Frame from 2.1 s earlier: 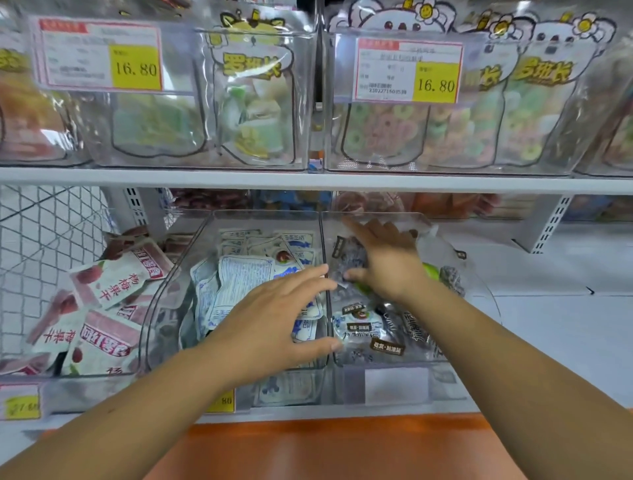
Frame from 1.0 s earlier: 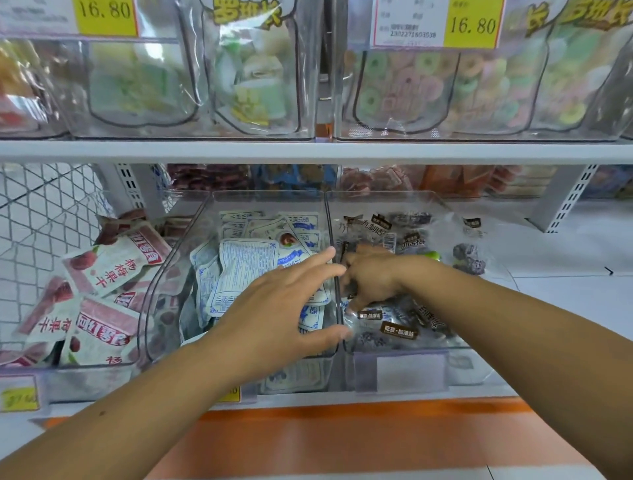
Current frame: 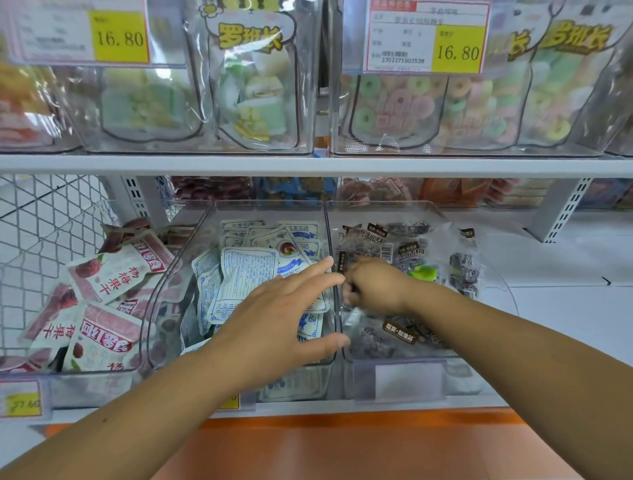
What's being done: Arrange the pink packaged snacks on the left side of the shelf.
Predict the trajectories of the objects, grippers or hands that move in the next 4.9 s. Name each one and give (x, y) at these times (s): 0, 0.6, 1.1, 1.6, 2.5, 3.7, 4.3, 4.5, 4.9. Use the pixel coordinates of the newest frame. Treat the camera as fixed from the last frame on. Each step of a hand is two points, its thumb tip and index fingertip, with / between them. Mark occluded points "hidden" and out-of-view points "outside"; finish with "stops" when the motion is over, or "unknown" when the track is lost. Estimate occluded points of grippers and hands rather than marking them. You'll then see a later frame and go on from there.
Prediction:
blue and white snack packet: (350, 309) (366, 241) (302, 261) (246, 271) stops
bunch of clear dark plum packets: (405, 322) (405, 322) (405, 322) (416, 293) (445, 305) (393, 310) (391, 308) (397, 305) (390, 305)
left hand: (352, 340)/(353, 270) (373, 305)/(325, 220) (279, 240)/(292, 229) (358, 304)/(357, 248) (452, 325)/(453, 244) (414, 306)/(416, 279) (425, 285)/(410, 274) (437, 270)/(412, 292) (425, 275)/(412, 268)
right hand: (345, 295)/(348, 298) (391, 198)/(393, 209) (373, 226)/(364, 208) (384, 345)/(382, 310) (498, 257)/(501, 215) (494, 279)/(475, 248) (487, 280)/(472, 249) stops

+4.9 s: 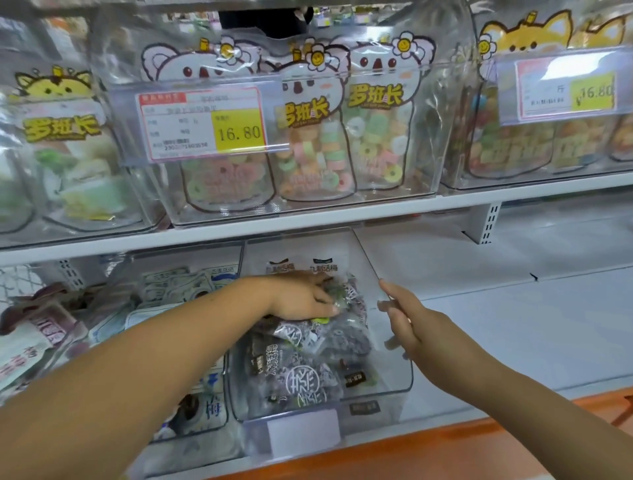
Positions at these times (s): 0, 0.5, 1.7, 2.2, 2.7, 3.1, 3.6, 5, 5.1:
bunch of clear dark plum packets: (312, 341) (282, 345) (282, 345) hidden hidden hidden hidden hidden hidden
pink and white bayberry packet: outside outside outside outside outside outside (16, 406) (52, 432) (53, 432)
left hand: (340, 307)/(336, 297) (245, 347)/(249, 294) outside outside outside outside outside outside outside
right hand: (388, 311)/(375, 280) (241, 335)/(240, 293) outside outside outside outside (16, 383)/(6, 364) outside outside

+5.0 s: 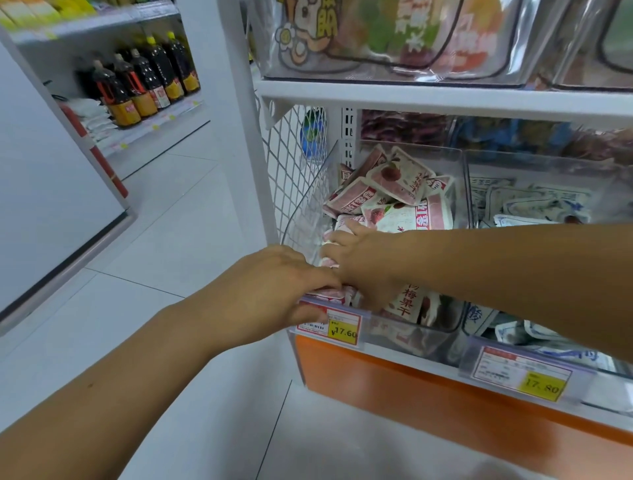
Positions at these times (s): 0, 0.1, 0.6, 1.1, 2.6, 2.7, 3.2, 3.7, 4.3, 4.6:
pink and white bayberry packet: (404, 300) (403, 299) (403, 280) (384, 284) hidden hidden hidden hidden hidden hidden
pink and white bayberry packet: (408, 217) (408, 217) (421, 200) (394, 238) (387, 251) (398, 238) (394, 247) (388, 251) (381, 255) (395, 243)
left hand: (332, 315)/(348, 289) (330, 317)/(344, 287) (329, 311)/(339, 295) (326, 318)/(340, 292) (322, 305)/(337, 255) (325, 296)/(340, 259) (325, 294)/(341, 269) (326, 289)/(341, 276) (327, 282)/(341, 265) (320, 285)/(333, 268)
right hand: (355, 319)/(324, 285) (354, 316)/(322, 283) (358, 282)/(328, 263) (373, 252)/(344, 228) (371, 236)/(349, 229) (405, 235)/(382, 209) (406, 272)/(405, 228) (400, 270)/(390, 225) (393, 263)/(376, 228) (404, 253)/(388, 228)

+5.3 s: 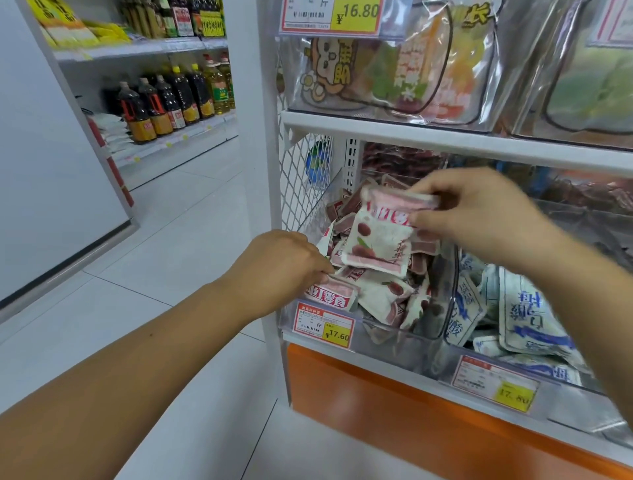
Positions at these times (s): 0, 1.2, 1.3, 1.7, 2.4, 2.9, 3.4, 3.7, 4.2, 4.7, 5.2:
pink and white bayberry packet: (384, 230) (371, 253) (371, 253) (371, 253) (371, 253) (371, 253) (352, 253) (370, 245) (391, 239) (385, 249) (390, 293)
pink and white bayberry packet: (417, 303) (412, 308) (410, 315) (388, 264) (412, 289) (393, 323) stops
left hand: (329, 280)/(332, 273) (360, 314)/(371, 274) (360, 309)/(373, 277) (372, 279)/(375, 236) (346, 299)/(359, 257) (391, 314)/(390, 278) (368, 320)/(378, 317) (368, 319)/(380, 312) (372, 264)/(345, 240) (369, 252)/(377, 221) (391, 331)/(392, 306)
right hand: (411, 217)/(400, 208) (425, 305)/(394, 304) (415, 322)/(398, 313) (390, 245)/(394, 254) (414, 281)/(419, 260) (392, 295)/(389, 311) (384, 306)/(343, 264) (386, 263)/(365, 253) (419, 243)/(395, 222) (409, 274)/(404, 250) (391, 280)/(381, 290)

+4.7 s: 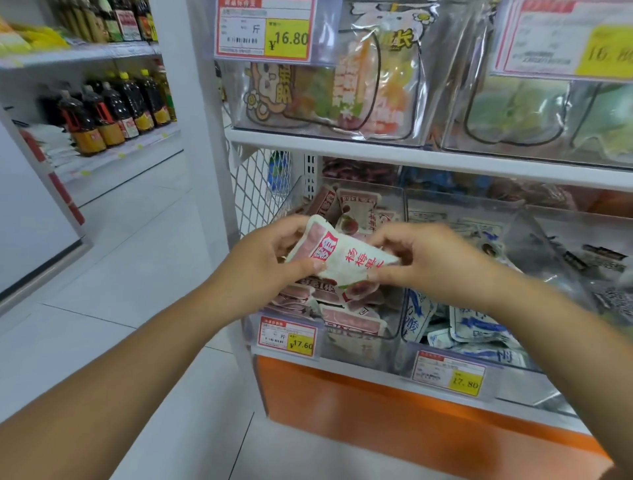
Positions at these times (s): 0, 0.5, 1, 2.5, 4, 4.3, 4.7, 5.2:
pink and white bayberry packet: (341, 257) (352, 297) hidden hidden hidden hidden hidden hidden
pink and white bayberry packet: hidden hidden hidden (359, 296) (357, 247) (351, 247) (392, 242) (345, 294)
left hand: (326, 262)/(331, 232) (352, 337)/(353, 311) (342, 331)/(352, 319) (337, 308)/(337, 310) (346, 286)/(345, 227) (330, 267)/(347, 249) (327, 312)/(342, 288) (332, 289)/(340, 275)
right hand: (365, 280)/(359, 257) (352, 286)/(343, 295) (363, 314)/(322, 308) (349, 297)/(337, 290) (370, 231)/(365, 231) (362, 272)/(352, 220) (403, 238)/(402, 229) (352, 307)/(363, 311)

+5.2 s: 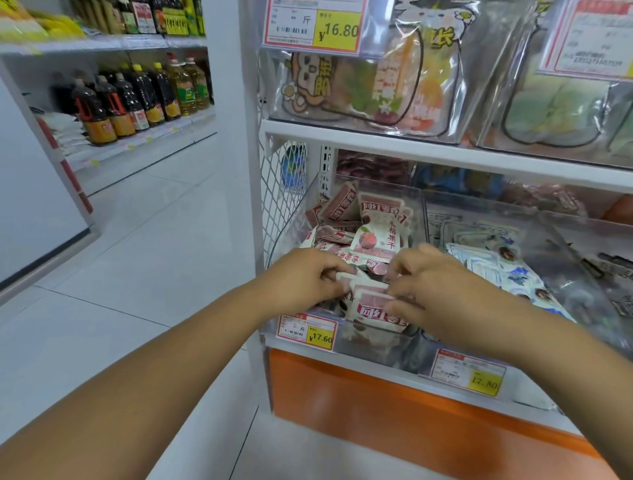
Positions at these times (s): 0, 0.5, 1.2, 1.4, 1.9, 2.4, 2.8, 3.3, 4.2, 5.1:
pink and white bayberry packet: (366, 289) (376, 301) (378, 307) stops
pink and white bayberry packet: (378, 238) (378, 238) (382, 278) (383, 267) (382, 271) (361, 250) (378, 277) (364, 287) (364, 287) hidden
pink and white bayberry packet: hidden hidden hidden hidden hidden hidden (339, 254) (335, 252) (331, 256) (371, 246)
left hand: (352, 284)/(359, 270) (365, 316)/(369, 278) (360, 311)/(375, 295) (361, 311)/(373, 294) (365, 316)/(365, 298) (350, 250)/(358, 252) (347, 295)/(351, 272) (329, 319)/(344, 272) (325, 319)/(340, 275) (309, 307)/(314, 280)
right hand: (376, 301)/(385, 307) (373, 285)/(365, 287) (376, 277)/(382, 266) (374, 242)/(366, 244) (364, 242)/(351, 247) (365, 222)/(358, 234) (382, 286)/(382, 273) (348, 271)/(357, 276) (341, 242)/(336, 244) (404, 226)/(391, 223)

